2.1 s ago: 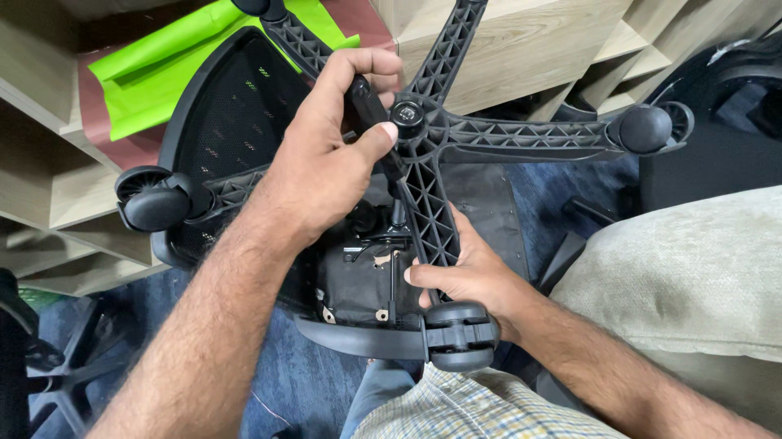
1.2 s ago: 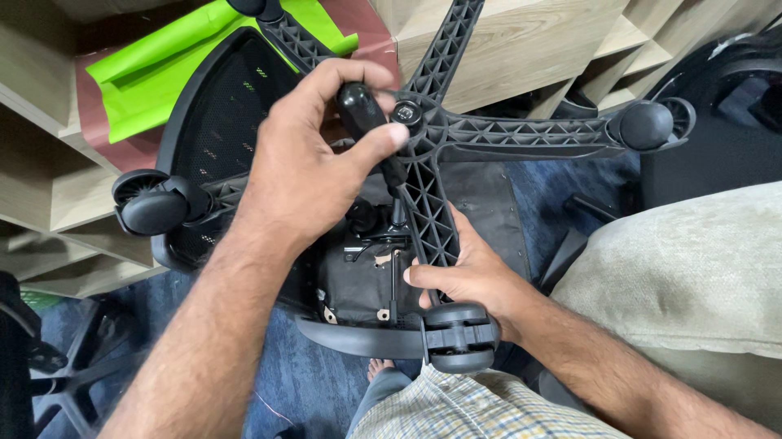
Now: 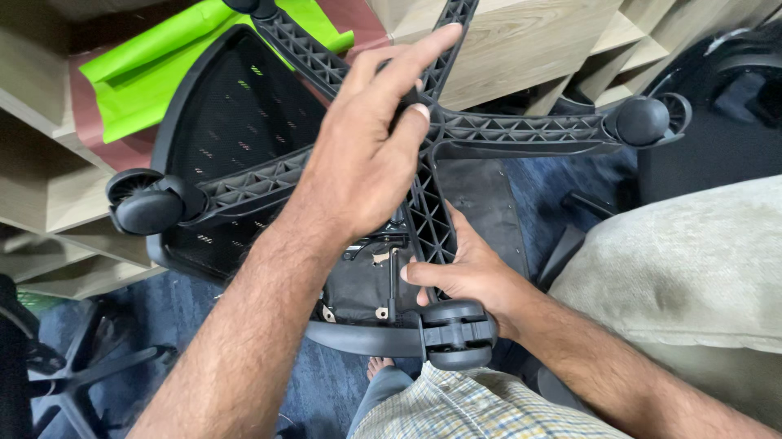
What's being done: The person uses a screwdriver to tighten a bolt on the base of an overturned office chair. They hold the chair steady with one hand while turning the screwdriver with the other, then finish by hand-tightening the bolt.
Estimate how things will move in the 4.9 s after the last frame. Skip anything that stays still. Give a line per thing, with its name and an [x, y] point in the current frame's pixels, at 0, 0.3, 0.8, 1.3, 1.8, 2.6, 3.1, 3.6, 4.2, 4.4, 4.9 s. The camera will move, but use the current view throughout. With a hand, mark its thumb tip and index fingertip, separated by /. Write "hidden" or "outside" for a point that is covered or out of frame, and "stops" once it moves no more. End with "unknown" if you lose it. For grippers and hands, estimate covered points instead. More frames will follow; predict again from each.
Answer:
black-handled screwdriver: [398, 122] [387, 128] [399, 119] [397, 67] [416, 120] [420, 117] [422, 112] [423, 99] [426, 104] [428, 111] [437, 114]
left hand: [414, 119]/[440, 37] [431, 114]/[390, 81] [411, 99]/[414, 28] [429, 54]/outside [462, 115]/[418, 82] [473, 120]/[446, 42] [449, 103]/[453, 18] [428, 96]/[447, 20] [442, 105]/[457, 26] [458, 115]/[451, 47] [458, 114]/[485, 32]
right hand: [409, 274]/[426, 203] [408, 274]/[418, 205] [408, 276]/[421, 203] [409, 278]/[429, 205] [409, 278]/[424, 205] [409, 281]/[420, 207] [409, 282]/[421, 206] [406, 282]/[423, 204] [400, 280]/[427, 215] [404, 281]/[429, 209] [425, 297]/[436, 231]

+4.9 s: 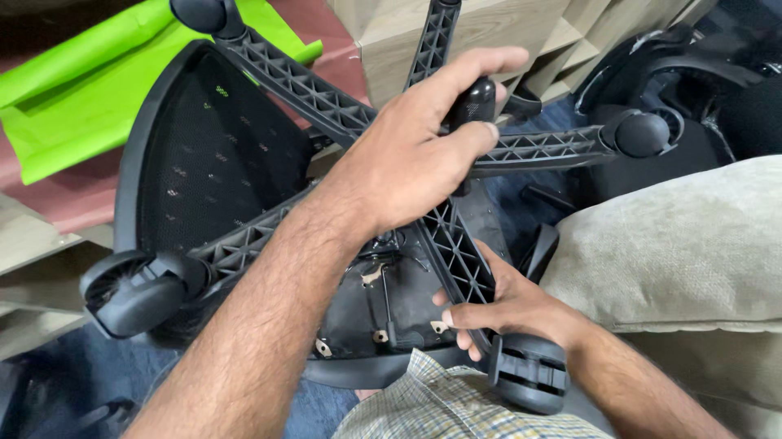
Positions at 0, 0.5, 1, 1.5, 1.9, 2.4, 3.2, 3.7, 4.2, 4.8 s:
black-handled screwdriver: [468, 134] [456, 141] [459, 113] [451, 130] [448, 130] [445, 135] [450, 134] [441, 126] [440, 132] [439, 137]
black wheeled office chair: [393, 207] [386, 210] [388, 209] [387, 207] [386, 209] [385, 206] [384, 206] [375, 198] [367, 209] [367, 208]
left hand: [495, 134]/[518, 48] [517, 149]/[503, 63] [483, 108]/[483, 21] [486, 131]/[474, 57] [501, 128]/[493, 68] [512, 133]/[460, 106] [485, 147]/[477, 73] [468, 131]/[482, 54] [479, 128]/[482, 83] [483, 131]/[488, 82]
right hand: [448, 319]/[440, 246] [446, 327]/[441, 251] [443, 328]/[438, 246] [447, 328]/[441, 247] [445, 330]/[446, 250] [451, 327]/[442, 250] [465, 320]/[434, 244] [453, 314]/[431, 238] [457, 323]/[435, 254] [453, 324]/[440, 258]

